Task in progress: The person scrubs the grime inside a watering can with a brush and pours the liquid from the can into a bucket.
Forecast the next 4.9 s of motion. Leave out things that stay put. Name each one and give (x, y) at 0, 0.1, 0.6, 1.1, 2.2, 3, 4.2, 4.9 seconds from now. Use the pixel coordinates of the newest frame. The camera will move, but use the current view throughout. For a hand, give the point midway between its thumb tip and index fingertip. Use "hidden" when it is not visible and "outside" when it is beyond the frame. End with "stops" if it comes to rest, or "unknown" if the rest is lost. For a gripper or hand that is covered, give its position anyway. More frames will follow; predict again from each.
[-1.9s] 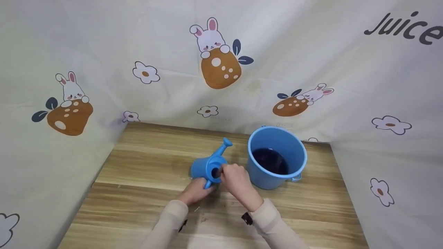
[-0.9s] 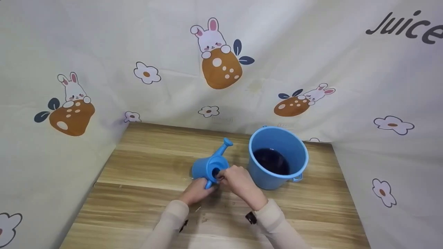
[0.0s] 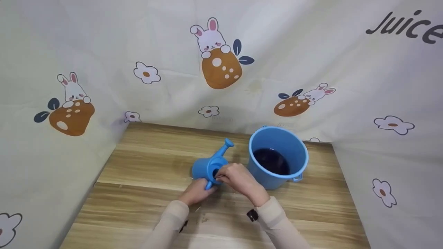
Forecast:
right hand: (213, 181) (212, 181) (214, 179) (217, 177) (213, 177) (221, 173) (211, 176) (218, 174)

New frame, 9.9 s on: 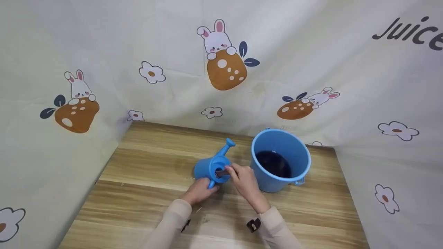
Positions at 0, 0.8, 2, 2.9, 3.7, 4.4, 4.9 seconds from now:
right hand: (225, 172) (221, 174) (223, 174) (222, 175) (217, 179) (218, 177) (219, 175)

